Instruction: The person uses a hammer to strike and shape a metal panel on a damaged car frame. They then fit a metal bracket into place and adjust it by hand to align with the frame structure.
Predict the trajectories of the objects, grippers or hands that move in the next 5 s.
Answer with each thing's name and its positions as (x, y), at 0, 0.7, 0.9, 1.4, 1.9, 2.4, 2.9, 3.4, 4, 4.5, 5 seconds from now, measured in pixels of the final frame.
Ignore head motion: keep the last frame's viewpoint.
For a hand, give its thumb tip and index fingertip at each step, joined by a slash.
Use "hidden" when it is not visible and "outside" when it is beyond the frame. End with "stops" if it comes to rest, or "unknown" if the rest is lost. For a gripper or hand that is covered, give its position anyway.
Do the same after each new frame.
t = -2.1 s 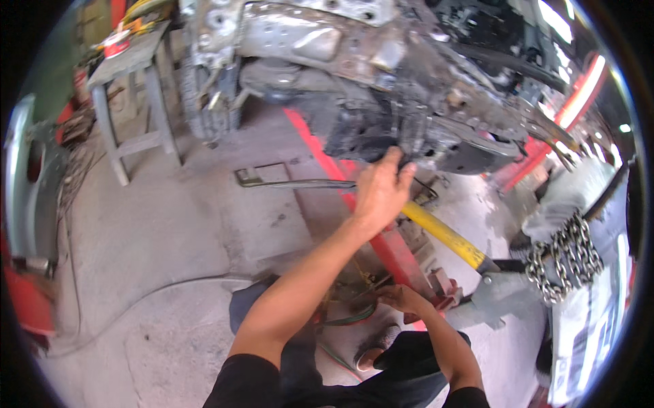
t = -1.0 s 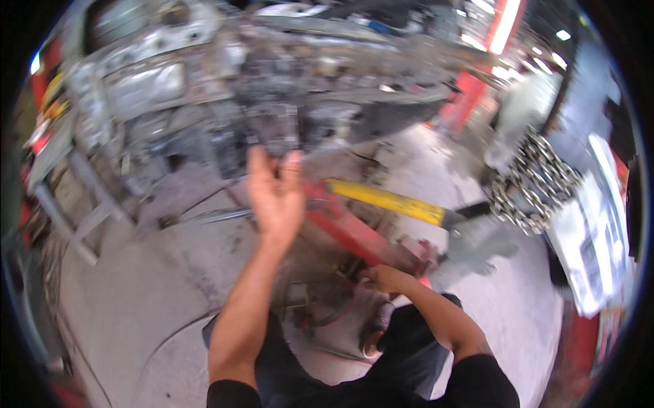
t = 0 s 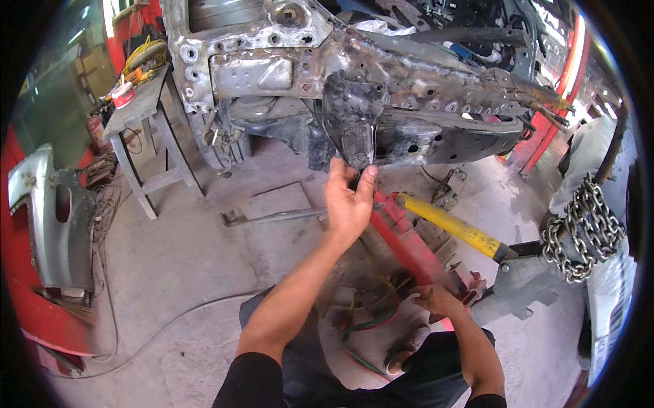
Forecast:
dark bent metal bracket with a thin trailing strip: (353, 120) (274, 118) (262, 118) (253, 116) (237, 116) (246, 110) (268, 115) (268, 123) stops
left hand: (372, 167)/(358, 171) (292, 159)/(279, 154) (278, 164)/(268, 157) (274, 164)/(267, 161) (240, 162)/(224, 152) (258, 167)/(231, 154) (314, 180)/(298, 160) (376, 212)/(364, 187) (392, 300)/(403, 271) (366, 353)/(319, 258) (227, 265)/(218, 256)
right hand: (414, 302)/(411, 293) (413, 299)/(411, 290) (412, 298)/(412, 288) (416, 299)/(415, 288) (422, 299)/(421, 288) (423, 300)/(422, 289) (425, 300)/(423, 287) (425, 301)/(424, 290) (427, 301)/(429, 292) (423, 301)/(423, 289) (415, 304)/(413, 290)

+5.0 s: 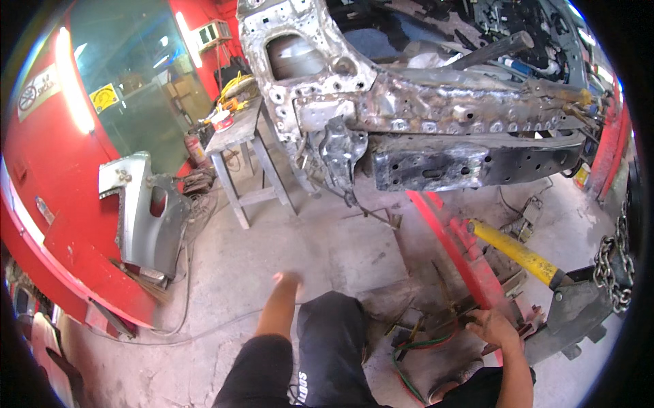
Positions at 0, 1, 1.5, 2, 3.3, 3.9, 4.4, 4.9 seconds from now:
left hand: (310, 273)/(304, 265) (309, 207)/(313, 213) (305, 227)/(308, 235) (352, 253)/(353, 233) (352, 257)/(352, 248) (353, 257)/(351, 252) (356, 258)/(355, 257) (363, 258)/(363, 257)
right hand: (468, 327)/(471, 314) (473, 333)/(472, 319) (470, 326)/(470, 313) (471, 327)/(472, 314) (460, 340)/(462, 328) (457, 339)/(459, 328) (457, 339)/(460, 326) (464, 340)/(466, 327)

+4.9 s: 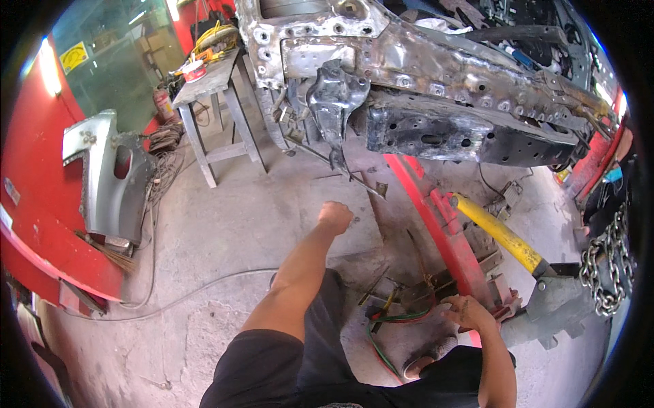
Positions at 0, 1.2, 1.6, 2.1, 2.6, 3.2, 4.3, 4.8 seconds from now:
left hand: (338, 223)/(338, 221) (324, 233)/(323, 229) (335, 233)/(333, 229) (380, 261)/(378, 253) (433, 299)/(434, 291) (411, 335)/(414, 326) (410, 324)/(409, 322) (410, 322)/(409, 322)

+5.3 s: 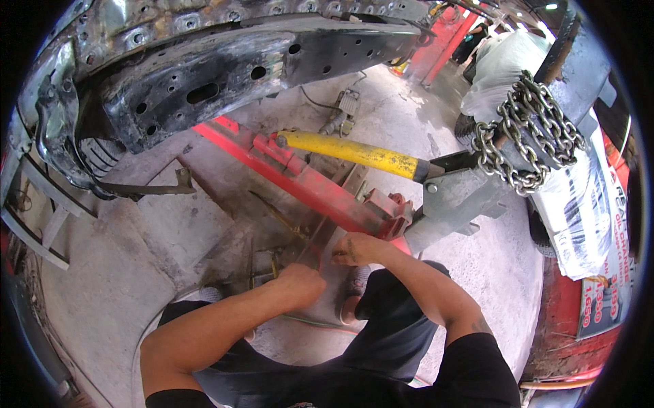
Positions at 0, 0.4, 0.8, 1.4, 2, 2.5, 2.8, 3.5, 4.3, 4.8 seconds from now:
left hand: (309, 294)/(308, 293) (312, 299)/(307, 292) (309, 293)/(308, 292) (312, 301)/(307, 290) (310, 297)/(306, 291) (309, 295)/(306, 291) (312, 300)/(306, 289) (307, 292)/(305, 290) (294, 286)/(287, 274) (231, 307)/(225, 287)
right hand: (334, 261)/(337, 257) (334, 260)/(337, 256) (334, 260)/(337, 256) (334, 260)/(337, 257) (334, 261)/(338, 256) (334, 260)/(338, 256) (335, 260)/(338, 256) (335, 259)/(337, 255) (336, 248)/(342, 241) (361, 248)/(366, 242)

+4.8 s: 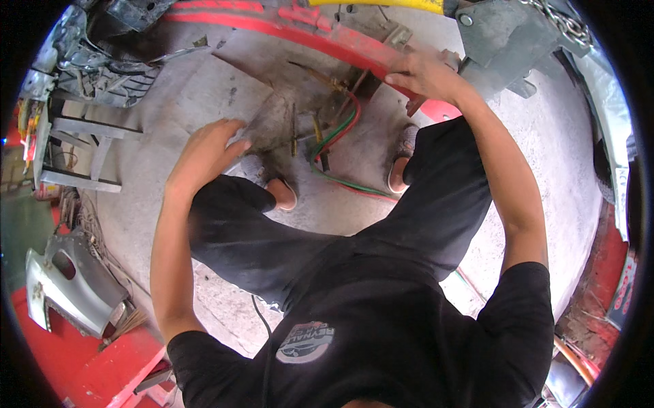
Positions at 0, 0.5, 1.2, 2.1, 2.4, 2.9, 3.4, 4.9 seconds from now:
left hand: (244, 144)/(241, 125) (239, 174)/(235, 157) (228, 170)/(226, 154) (252, 188)/(250, 178) (274, 248)/(269, 225) (254, 288)/(248, 283) (411, 337)/(401, 330) (358, 183)/(351, 194)
right hand: (391, 79)/(400, 76) (477, 140)/(477, 129) (462, 151)/(456, 130) (455, 155)/(453, 146) (503, 201)/(490, 168) unknown

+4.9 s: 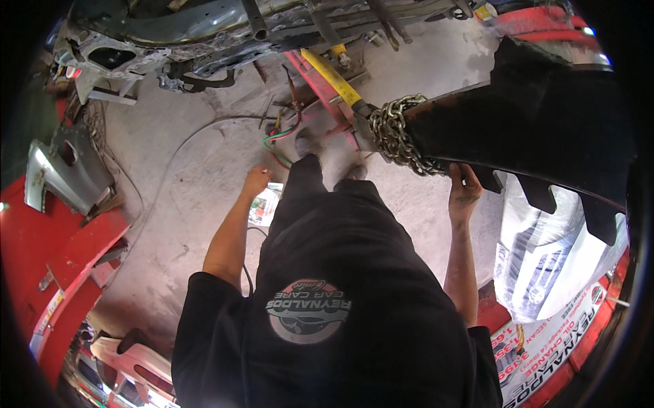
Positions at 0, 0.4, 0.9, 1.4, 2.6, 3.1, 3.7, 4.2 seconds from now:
left hand: (269, 172)/(267, 173) (289, 179)/(287, 182) (304, 186)/(302, 189) (307, 178)/(305, 179) (288, 176)/(288, 175) (291, 173)/(290, 173) (280, 168)/(281, 168) (294, 163)/(293, 164)
right hand: (455, 166)/(454, 162) (453, 164)/(453, 159) (450, 161)/(451, 157) (452, 162)/(452, 160) (449, 161)/(448, 160) (445, 163)/(446, 160) (447, 163)/(446, 160) (439, 164)/(439, 162)

